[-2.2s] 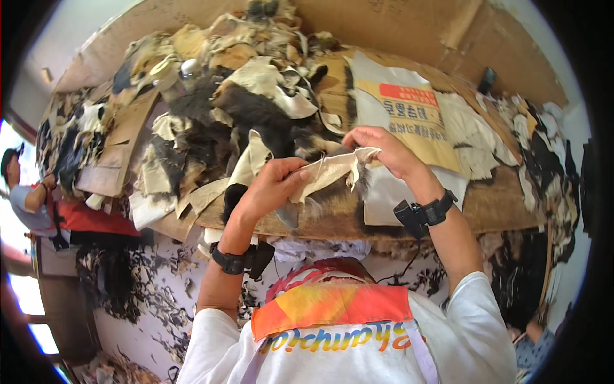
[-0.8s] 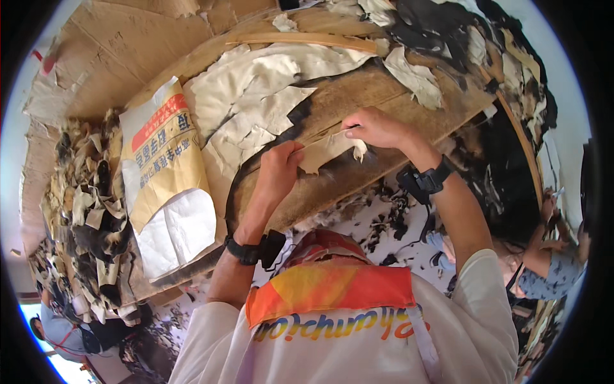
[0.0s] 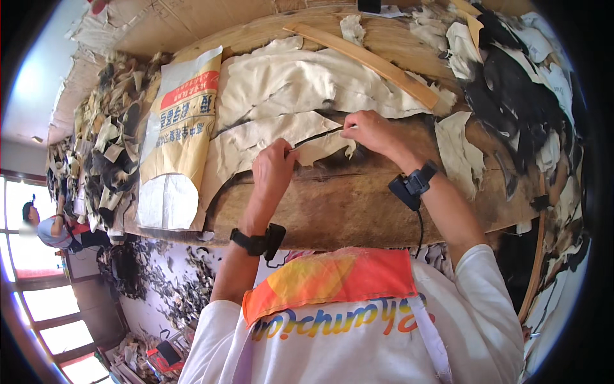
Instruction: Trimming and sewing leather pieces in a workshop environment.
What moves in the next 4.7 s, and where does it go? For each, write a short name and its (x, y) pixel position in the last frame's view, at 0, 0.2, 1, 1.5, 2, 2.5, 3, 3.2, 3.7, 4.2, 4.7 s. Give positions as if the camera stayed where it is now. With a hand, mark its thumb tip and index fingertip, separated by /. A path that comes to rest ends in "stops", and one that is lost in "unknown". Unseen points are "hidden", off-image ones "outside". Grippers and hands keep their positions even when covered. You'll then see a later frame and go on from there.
small cream fur-backed leather scrap: (321, 148) (327, 145) (327, 139) (327, 139) (330, 145) (325, 146) (304, 156) (304, 156) (341, 130) (339, 130) (335, 133)
flared metal leather knife: (506, 173) (506, 173) (506, 173) (506, 173) (522, 166) (408, 124) (325, 146) (323, 146) (317, 137) (320, 148) (319, 158)
left hand: (294, 156)/(286, 148) (312, 171)/(304, 147) (307, 184)/(306, 148) (274, 156)/(270, 147) (304, 163)/(298, 156) (294, 154)/(290, 153) (295, 151)/(291, 151) (295, 151)/(292, 151) (292, 151)/(294, 148) (292, 154)/(290, 155) (262, 172)/(262, 179)
right hand: (343, 134)/(350, 131) (341, 135)/(349, 133) (379, 134)/(389, 119) (502, 173)/(506, 166) (528, 152)/(527, 152) (447, 106)/(426, 109) (314, 142)/(307, 143) (312, 144)/(307, 144) (304, 135)/(301, 134) (307, 149)/(304, 150) (310, 153)/(307, 159)

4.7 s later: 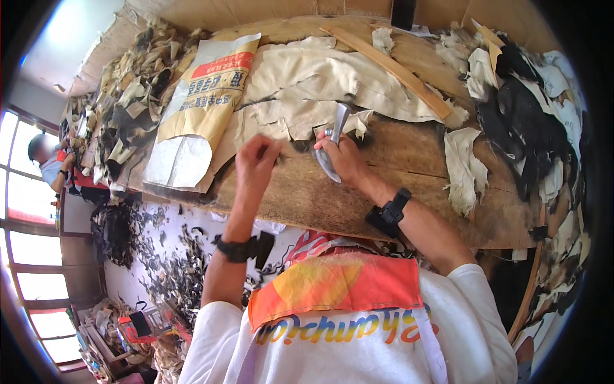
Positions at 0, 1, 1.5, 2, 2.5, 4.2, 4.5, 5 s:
small cream fur-backed leather scrap: (351, 124) (337, 128) (331, 146) (325, 139) (334, 138) (343, 138) (343, 137) (344, 132)
flared metal leather knife: (333, 142) (407, 145) (438, 148) stops
left hand: (278, 143)/(276, 151) (312, 146)/(297, 125) (323, 154)/(305, 133) (328, 171)/(327, 145) (333, 175)/(326, 142) (338, 131)/(338, 124) (334, 132)/(335, 123) (333, 128)/(336, 124)
right hand: (325, 137)/(321, 143) (366, 131)/(363, 118) (328, 137)/(332, 133) (322, 131)/(326, 130) (338, 127)/(343, 126) stops

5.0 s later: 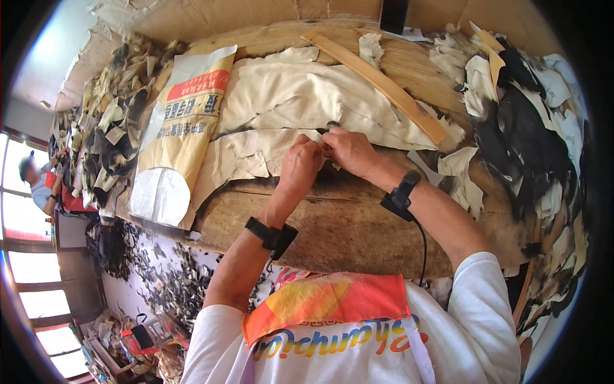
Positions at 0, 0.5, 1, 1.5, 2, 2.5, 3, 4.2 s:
small cream fur-backed leather scrap: (328, 158) (322, 147) (317, 138) (316, 134) (311, 141) (332, 153) (334, 160) (331, 166)
needle with white thread: hidden hidden hidden (492, 272) (474, 249) (441, 214) (388, 167) (379, 160)
left hand: (317, 155)/(320, 151) (312, 150)/(310, 148) (304, 141)/(303, 137) (303, 136)/(303, 134) (294, 140)/(291, 139) (316, 150)/(314, 148) (315, 156)/(314, 153) (315, 157)/(316, 153)
right hand: (327, 151)/(330, 148) (318, 147)/(322, 148) (402, 172)/(405, 154) (503, 272)/(505, 272) (515, 276)/(515, 277) (447, 94)/(450, 101) (338, 148)/(335, 145) (327, 156)/(329, 134)

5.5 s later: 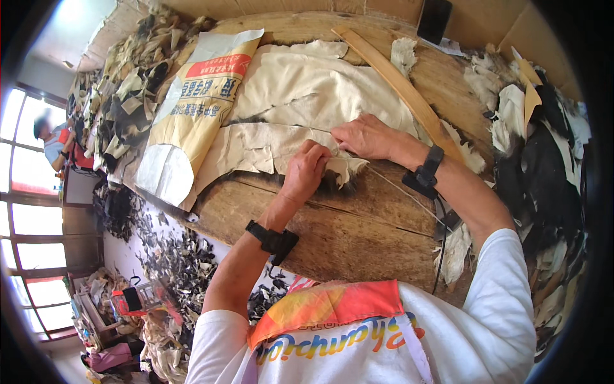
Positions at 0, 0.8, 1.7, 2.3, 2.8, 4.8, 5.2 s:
small cream fur-backed leather scrap: (341, 168) (334, 168) (327, 163) (335, 159) (340, 156) (345, 167) (345, 165)
needle with white thread: (389, 182) (386, 176) hidden hidden hidden (314, 220) (324, 189)
left hand: (324, 157)/(325, 154) (320, 158)/(326, 155) (321, 154)/(323, 149) (340, 151)/(335, 143) (336, 153)/(334, 150) (329, 161)/(326, 158) (328, 159)/(326, 155)
right hand: (341, 148)/(346, 140) (338, 157)/(338, 134) (335, 153)/(321, 136) (339, 154)/(340, 154) (336, 150)/(339, 158) (311, 272)/(318, 270) (309, 229)/(315, 228)

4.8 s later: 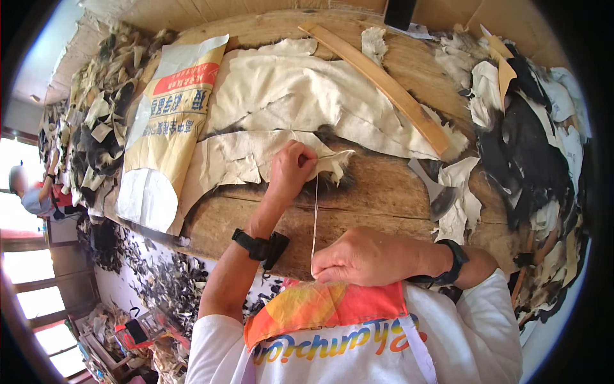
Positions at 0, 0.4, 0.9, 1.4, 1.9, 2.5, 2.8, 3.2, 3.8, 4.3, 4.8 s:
small cream fur-backed leather scrap: (331, 164) (331, 162) (320, 165) (331, 162) (323, 158) (326, 158) (327, 158) (319, 171) (325, 158) (315, 163) (323, 162)
needle with white thread: (315, 226) (319, 192) (337, 177) (331, 189) (312, 221) (325, 194) (326, 227) (317, 139) (357, 230) (393, 173) (388, 172)
left hand: (313, 161)/(310, 158) (312, 159)/(310, 155) (312, 137)/(312, 137) (316, 153)/(314, 150) (309, 147)/(310, 147) (311, 154)/(307, 149) (312, 149)/(309, 148) (318, 146)/(319, 151) (314, 149)/(311, 149) (316, 152)/(313, 148) (317, 154)/(314, 151)
right hand: (323, 278)/(328, 275) (312, 235)/(316, 233) (336, 170)/(339, 175) (339, 201)/(343, 200) (313, 267)/(319, 263) (336, 208)/(342, 212) (338, 266)/(341, 264) (322, 131)/(327, 134) (383, 279)/(382, 277) (330, 166)/(339, 165) (324, 146)/(325, 156)

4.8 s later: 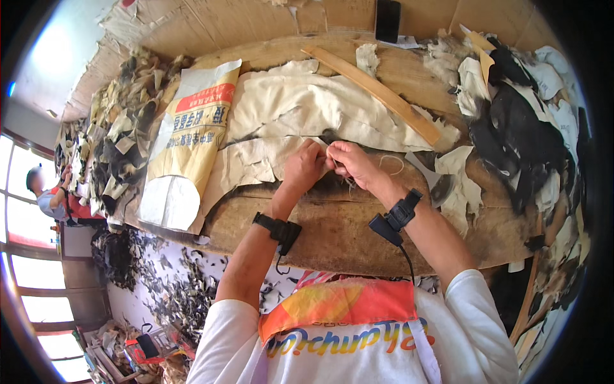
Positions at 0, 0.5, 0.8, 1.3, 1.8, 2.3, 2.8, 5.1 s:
small cream fur-backed leather scrap: (328, 165) (322, 171) (316, 172) (326, 169) (318, 169) stops
needle with white thread: (386, 166) (325, 159) (317, 163) (384, 171) (382, 172) (324, 161) (320, 172) (371, 243)
left hand: (323, 159)/(320, 156) (309, 163)/(307, 156) (301, 171)/(300, 164) (319, 164)/(319, 161) (307, 161)/(304, 160) (244, 241)/(234, 240) (314, 176)/(312, 167) (264, 173)/(279, 163)
right hand: (328, 149)/(329, 158) (341, 148)/(344, 150) (329, 160)/(328, 156) (329, 160)/(331, 158) (327, 159)/(330, 157) (334, 144)/(332, 146) (323, 169)/(314, 176) (316, 193)/(318, 189)

